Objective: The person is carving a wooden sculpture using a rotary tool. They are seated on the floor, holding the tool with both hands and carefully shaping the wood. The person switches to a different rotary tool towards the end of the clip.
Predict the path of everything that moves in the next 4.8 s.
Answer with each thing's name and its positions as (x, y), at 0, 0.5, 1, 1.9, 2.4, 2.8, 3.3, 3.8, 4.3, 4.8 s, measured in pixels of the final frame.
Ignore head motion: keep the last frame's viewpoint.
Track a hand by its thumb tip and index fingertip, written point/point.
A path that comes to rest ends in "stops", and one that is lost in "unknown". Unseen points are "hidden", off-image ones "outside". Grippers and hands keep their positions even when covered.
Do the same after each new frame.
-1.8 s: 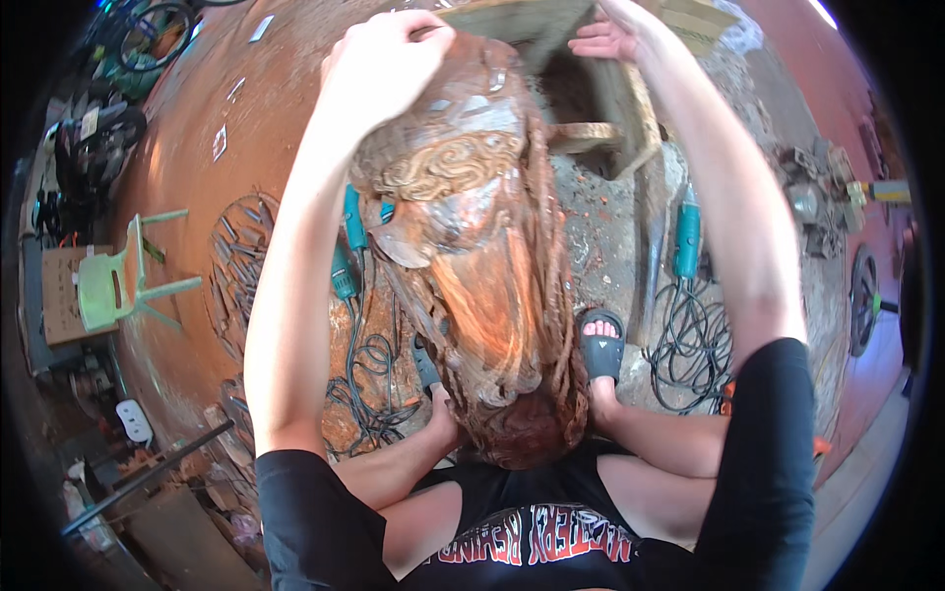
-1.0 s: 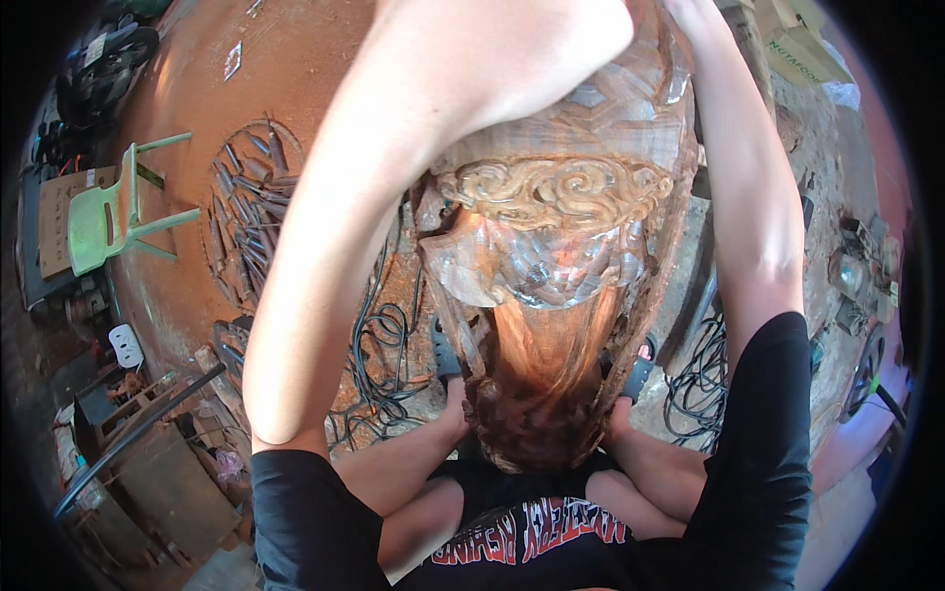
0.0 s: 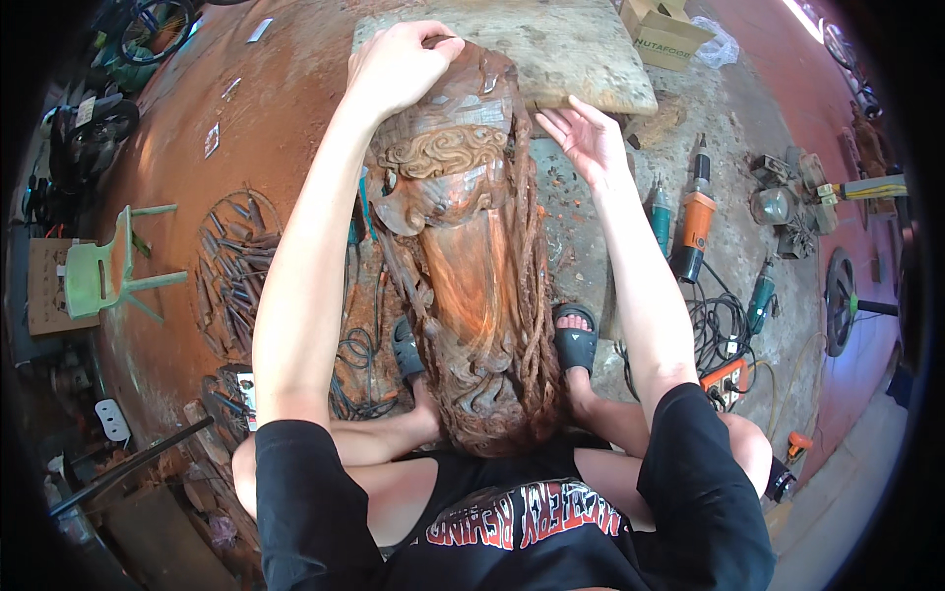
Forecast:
large orange rotary grinder: (695, 216) (695, 216) (695, 216) (701, 215) (732, 234) (776, 417) (615, 447) (606, 412) (596, 354) (596, 343)
left hand: (459, 44)/(450, 38) (469, 40)/(452, 29) (463, 43)/(446, 31) (438, 26)/(436, 17) outside (783, 374)/(800, 365) (628, 377)/(609, 382) (612, 337)/(602, 341) (592, 295)/(595, 288) (591, 284)/(594, 275)
right hand: (574, 97)/(558, 91) (642, 284)/(629, 238) (598, 379)/(597, 369) (690, 260)/(705, 255) (711, 318)/(711, 292) (748, 555)/(807, 464) (651, 585)/(687, 541) (591, 565)/(667, 453) (601, 533)/(659, 412) (609, 523)/(662, 398)

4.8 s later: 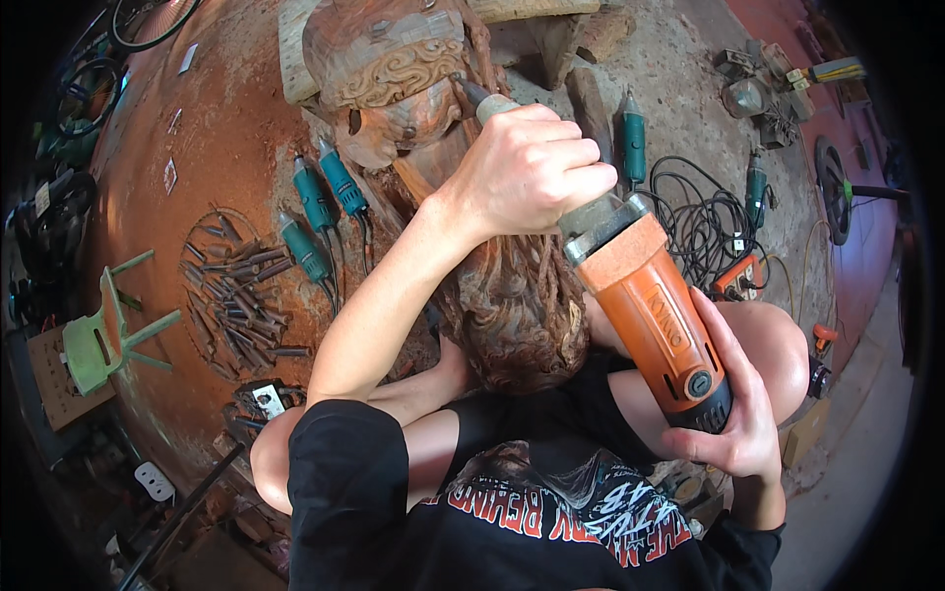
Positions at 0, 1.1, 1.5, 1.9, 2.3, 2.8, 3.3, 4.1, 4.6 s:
large orange rotary grinder: (608, 239) (610, 253) (614, 263) (621, 274) (623, 282) (624, 286) (622, 288) (613, 270) (611, 268)
left hand: (585, 187)/(585, 175) (589, 199)/(592, 186) (592, 208)/(595, 195) (597, 216)/(603, 204) (599, 222)/(603, 209) (599, 229)/(602, 215) (602, 231)/(607, 220) (613, 206)/(619, 196) (625, 197)/(623, 190)
right hand: (671, 443)/(692, 292) (682, 448)/(696, 300) (682, 462)/(700, 307) (684, 470)/(703, 317) (686, 470)/(705, 321) (690, 473)/(706, 328) (692, 480)/(708, 333) (689, 475)/(725, 324) (748, 470)/(775, 301)

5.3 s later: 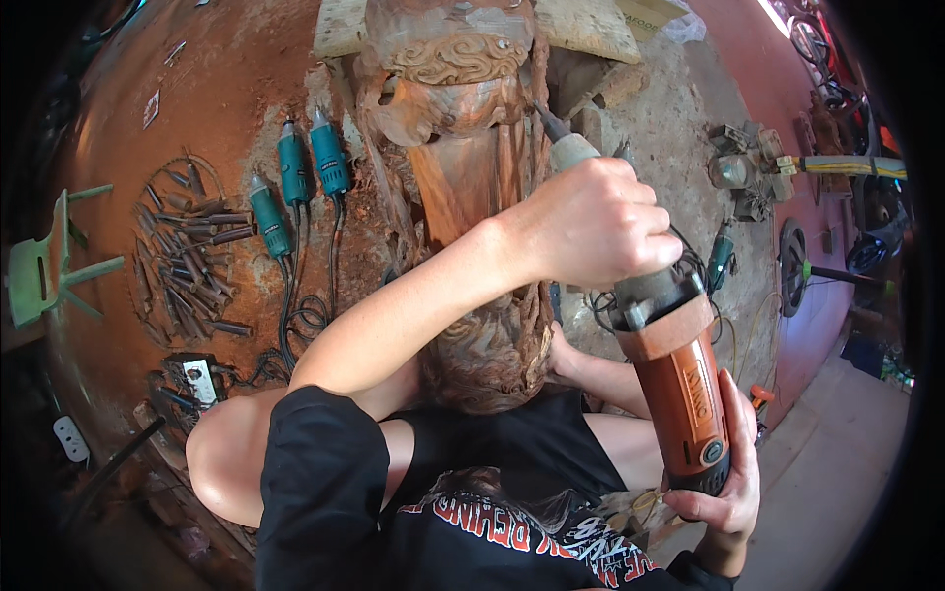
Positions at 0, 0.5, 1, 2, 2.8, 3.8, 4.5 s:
large orange rotary grinder: (657, 303) (658, 286) (660, 292) (660, 306) (655, 283) stops
left hand: (640, 250)/(636, 246) (636, 236)/(637, 226) (638, 244)/(637, 235) (631, 252)/(631, 243) (626, 226)/(633, 216) (632, 236)/(631, 226) (628, 235)/(632, 222)
right hand: (670, 508)/(723, 372) (694, 502)/(738, 355) (696, 504)/(730, 365) (709, 498)/(739, 364) (709, 483)/(731, 343) (721, 482)/(734, 346) (719, 479)/(733, 341)

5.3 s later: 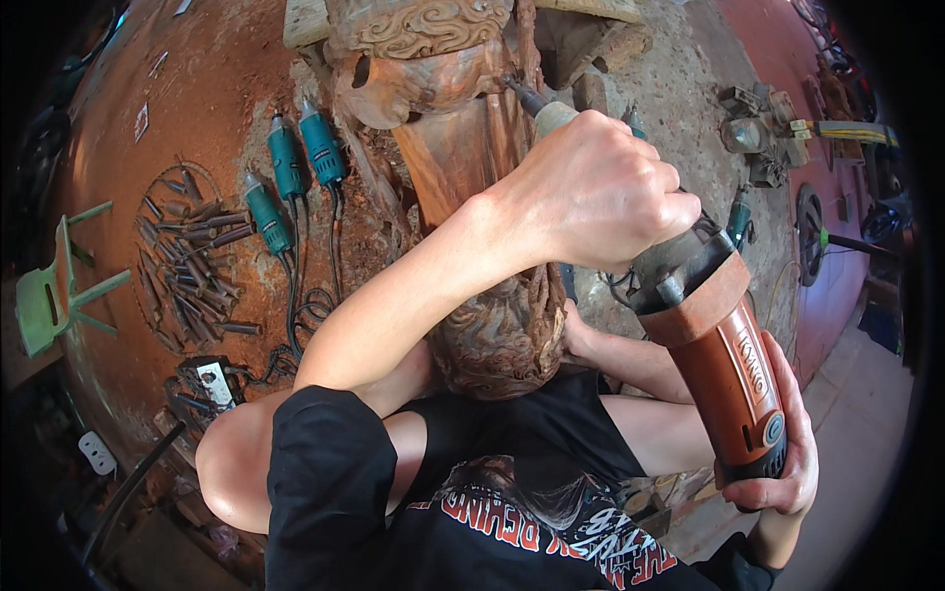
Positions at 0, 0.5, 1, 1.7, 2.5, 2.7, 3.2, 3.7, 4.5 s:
large orange rotary grinder: (684, 275) (679, 280) (680, 286) (675, 275) (681, 251) (687, 254) (757, 301) (708, 289) (702, 284)
left hand: (645, 219)/(645, 207) (640, 220)/(643, 209) (642, 220)/(644, 209) (637, 209)/(633, 202) (642, 190)/(636, 185) (650, 193)/(643, 187) (719, 208)/(712, 207) (686, 173)/(678, 181) (676, 173)/(671, 176)
right hand: (736, 496)/(762, 338) (728, 494)/(762, 341) (728, 500)/(753, 354) (732, 492)/(760, 332) (764, 449)/(762, 302) (768, 446)/(762, 307) unknown

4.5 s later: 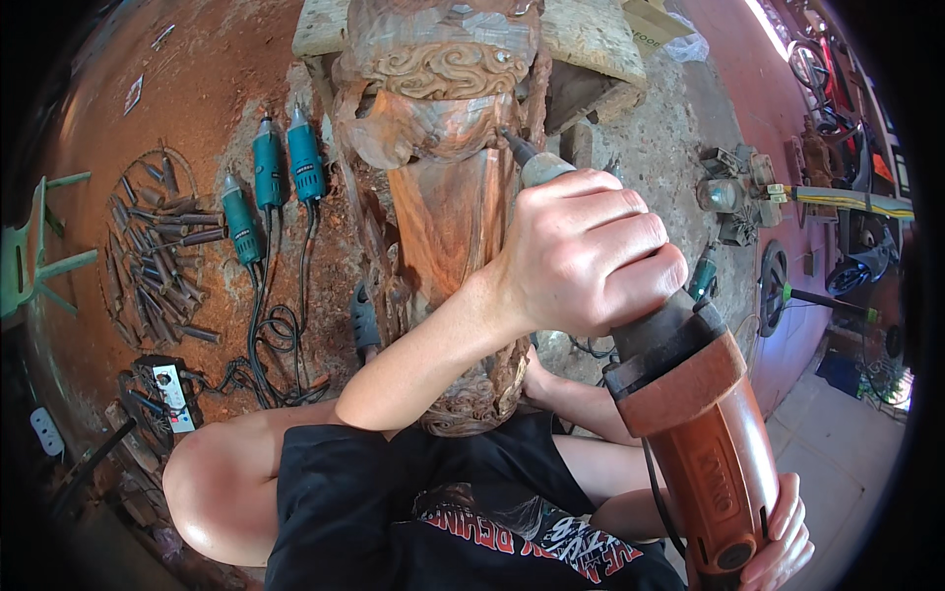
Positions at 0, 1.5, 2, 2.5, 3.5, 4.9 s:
large orange rotary grinder: (669, 358) (701, 368) (663, 313) (645, 262) (664, 285) (669, 302)
left hand: (661, 256)/(656, 260) (680, 294)/(664, 299) (632, 253)/(616, 259) (603, 200)/(597, 199) (615, 218)/(606, 217) (620, 239)/(613, 230)
right hand: outside/(755, 585) (776, 501)/(787, 434) (718, 502)/(746, 344) (734, 471)/(743, 294) (752, 482)/(759, 304) (743, 506)/(766, 328)

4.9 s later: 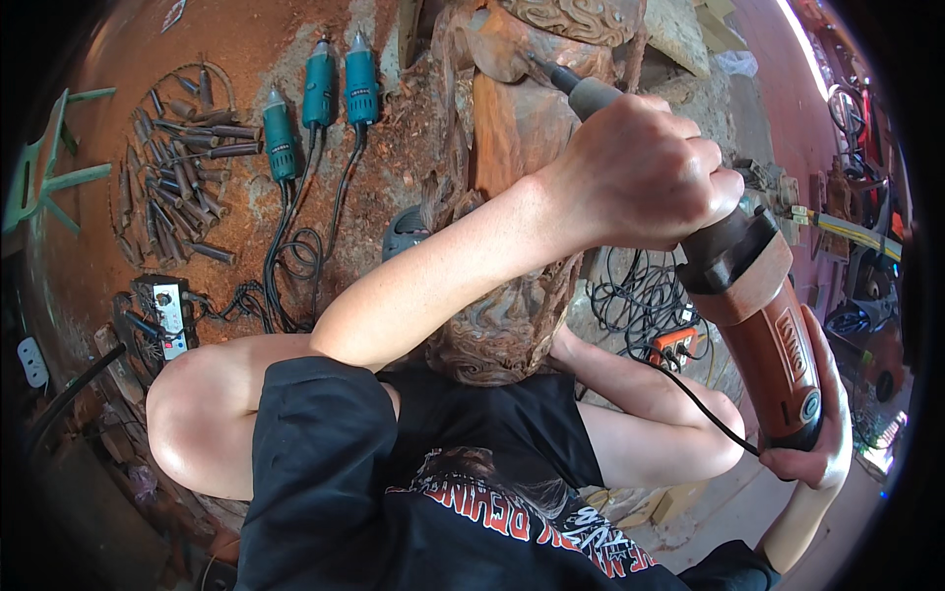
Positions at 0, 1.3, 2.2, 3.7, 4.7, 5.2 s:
large orange rotary grinder: (729, 259) (731, 260) (737, 246) (723, 184) stops
left hand: (695, 194)/(693, 183) (696, 193)/(688, 186) (694, 182)/(686, 165) (680, 138)/(685, 125) stops
right hand: (777, 464)/(797, 308) (778, 469)/(801, 313) (803, 470)/(821, 295) (830, 380)/(847, 346) (827, 374)/(847, 329) (833, 362)/(848, 317)

